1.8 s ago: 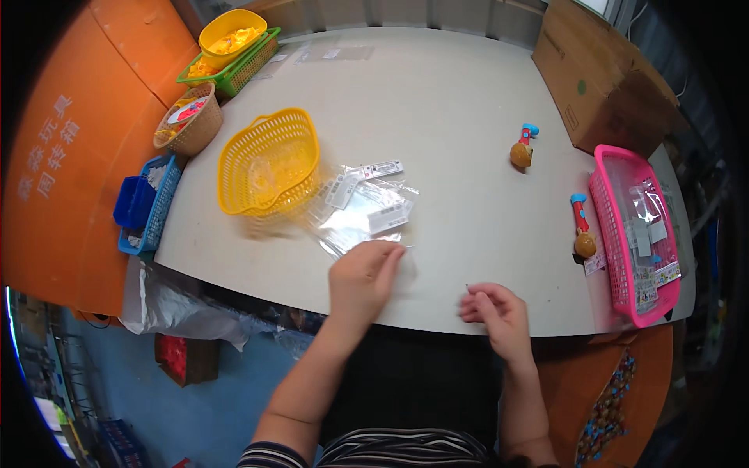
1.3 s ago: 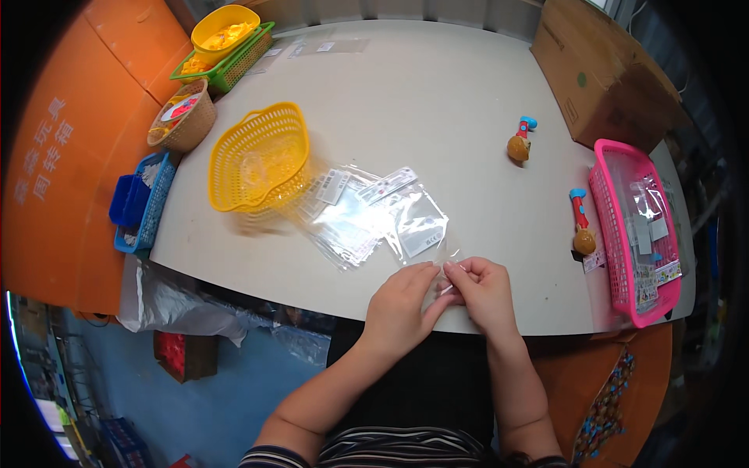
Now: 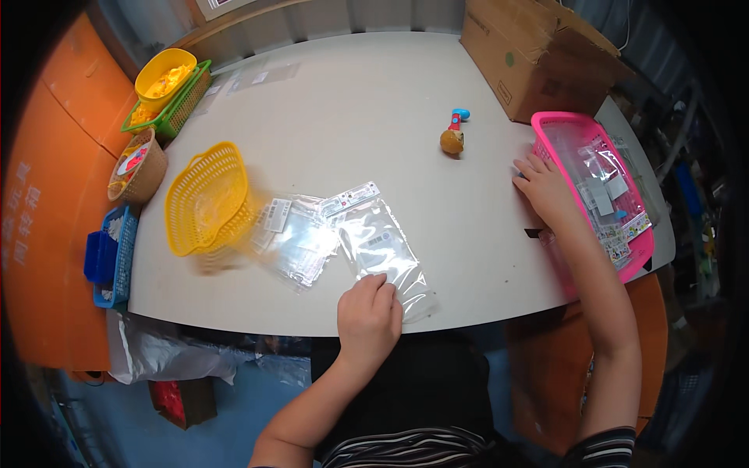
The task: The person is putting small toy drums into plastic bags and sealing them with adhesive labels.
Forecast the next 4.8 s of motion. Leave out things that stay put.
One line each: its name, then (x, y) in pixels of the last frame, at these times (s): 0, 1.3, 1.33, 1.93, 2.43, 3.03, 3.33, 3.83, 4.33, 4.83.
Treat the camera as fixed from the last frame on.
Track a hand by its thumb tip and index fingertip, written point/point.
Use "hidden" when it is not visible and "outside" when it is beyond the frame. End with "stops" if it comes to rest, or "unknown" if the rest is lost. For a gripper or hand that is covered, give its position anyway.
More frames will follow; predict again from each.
toy drum with brown head and red-blue handle: hidden (438, 288) (444, 283) (425, 297) (416, 291) (410, 275) (409, 264) (420, 256) stops
clear plastic bag with printed header and label: (379, 250) (379, 226) (378, 230) (377, 248) (363, 247) (394, 255) (402, 255) (414, 250) stops
left hand: (391, 294)/(390, 285) (404, 273)/(403, 263) (405, 273)/(404, 263) (411, 280)/(410, 273) (400, 281)/(399, 272) (427, 311)/(425, 302) (432, 317)/(430, 305) (435, 319)/(437, 300) (450, 327)/(451, 316) (438, 335)/(441, 326)
right hand: (528, 185)/(520, 176) (449, 314)/(450, 293) (450, 311)/(453, 289) (448, 321)/(449, 288) (432, 328)/(445, 303) (431, 320)/(439, 305) (444, 303)/(458, 282) (447, 299)/(453, 279) (462, 307)/(455, 308) (459, 303)/(453, 307)

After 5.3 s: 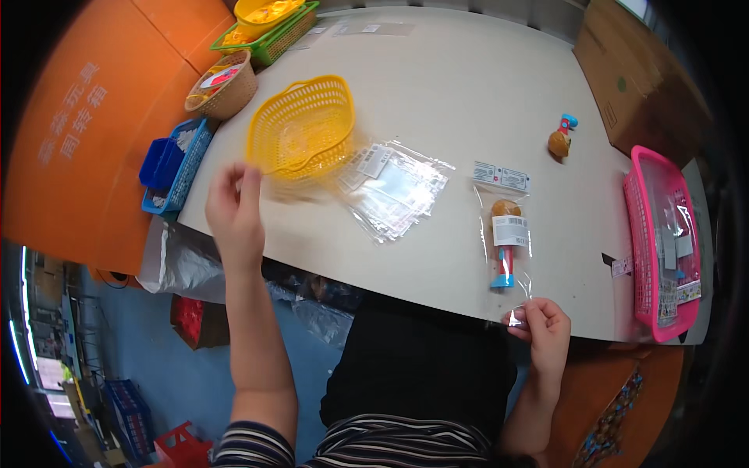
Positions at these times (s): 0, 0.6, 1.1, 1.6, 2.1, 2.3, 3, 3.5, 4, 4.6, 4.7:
toy drum with brown head and red-blue handle: (506, 243) (503, 244) (502, 244) (494, 246) (493, 252) (492, 256) (492, 263) (494, 259) (494, 260) (493, 264) (493, 268)
clear plastic bag with printed header and label: (506, 239) (503, 240) (501, 239) (494, 240) (492, 243) (489, 248) (489, 253) (491, 250) (491, 251) (493, 253) (494, 257)
left hand: (259, 171)/(263, 172) (425, 268)/(445, 242) (477, 314)/(491, 304) (464, 315)/(478, 299) (456, 310)/(462, 302) (461, 317)/(463, 310) (470, 323)/(468, 316) (465, 313)/(465, 308) (464, 306)/(458, 298) (467, 295)/(461, 276) (466, 298)/(461, 280)
right hand: (528, 301)/(520, 305) (526, 311)/(521, 312) (523, 313)/(525, 299) (516, 314)/(521, 304) (522, 309)/(523, 304) (521, 313)/(519, 313) (522, 312)/(519, 314) (521, 315)/(520, 316) (521, 306)/(522, 303) stops

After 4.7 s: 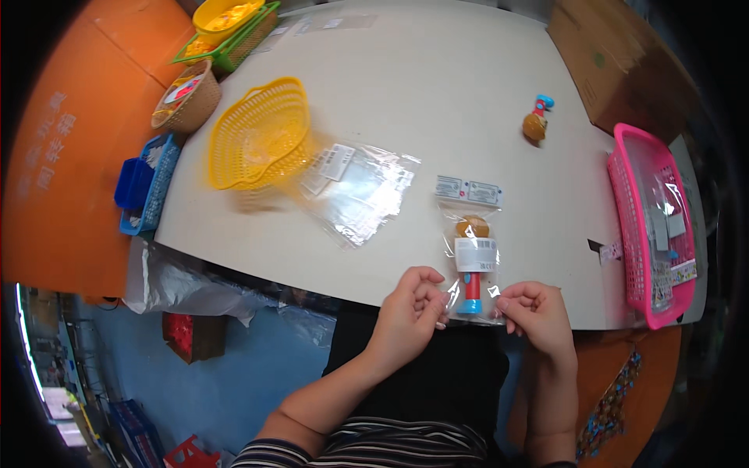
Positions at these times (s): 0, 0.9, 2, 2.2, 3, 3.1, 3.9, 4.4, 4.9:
toy drum with brown head and red-blue handle: (472, 263) (412, 358) hidden hidden hidden hidden hidden hidden hidden
clear plastic bag with printed header and label: (472, 252) (419, 341) hidden hidden hidden hidden hidden hidden hidden
clear plastic bag with printed header and label: hidden hidden (663, 234) (663, 234) (657, 234) (649, 223) (459, 205) (441, 197) (442, 207)
left hand: (444, 297)/(438, 278) (404, 371)/(406, 349) (322, 305)/(319, 305) (372, 325)/(371, 319) (378, 256)/(379, 251) (378, 257)/(378, 252) (427, 297)/(433, 224) (450, 274)/(460, 261) (460, 283)/(461, 273)
right hand: (500, 299)/(495, 300) (418, 391)/(409, 382) (659, 289)/(659, 283) (656, 268)/(671, 255) (652, 252)/(655, 254) (652, 251)/(656, 256) (486, 229)/(488, 223) (488, 250)/(478, 250) (485, 258)/(481, 249)

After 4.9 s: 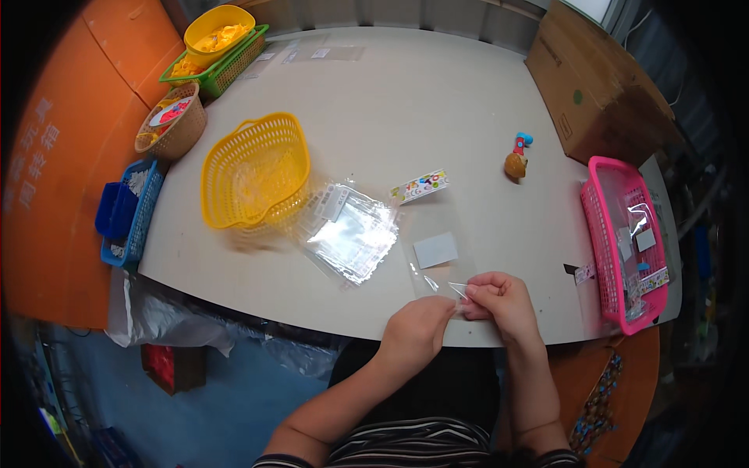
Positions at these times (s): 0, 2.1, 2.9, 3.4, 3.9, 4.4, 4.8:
toy drum with brown head and red-blue handle: hidden (534, 189) (531, 253) (533, 296) (492, 307) (489, 304) (493, 295)
clear plastic bag with printed header and label: (435, 249) (437, 246) (444, 251) (440, 251) (433, 248) (451, 242) (463, 242)
left hand: (451, 314)/(451, 306) (461, 283)/(460, 278) (459, 286)/(460, 282) (458, 284)/(459, 280) (458, 276)/(457, 270) (474, 277)/(474, 270) (490, 286)/(492, 278)
right hand: (471, 290)/(466, 281) (530, 212)/(536, 211) (531, 255)/(529, 239) (527, 326)/(527, 293) (502, 322)/(498, 317) (493, 316)/(494, 306) (511, 301)/(504, 303)

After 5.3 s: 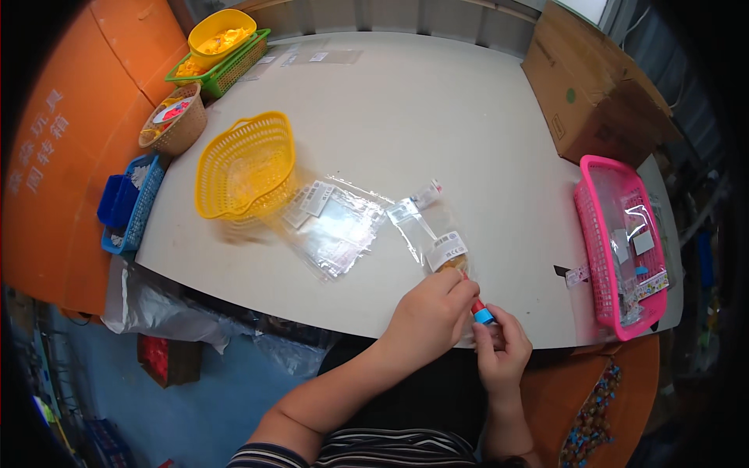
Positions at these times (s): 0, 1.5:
toy drum with brown head and red-blue handle: (468, 290) (434, 261)
left hand: (470, 300)/(472, 292) (439, 320)/(445, 295)
right hand: (468, 331)/(481, 309) (453, 310)/(465, 282)

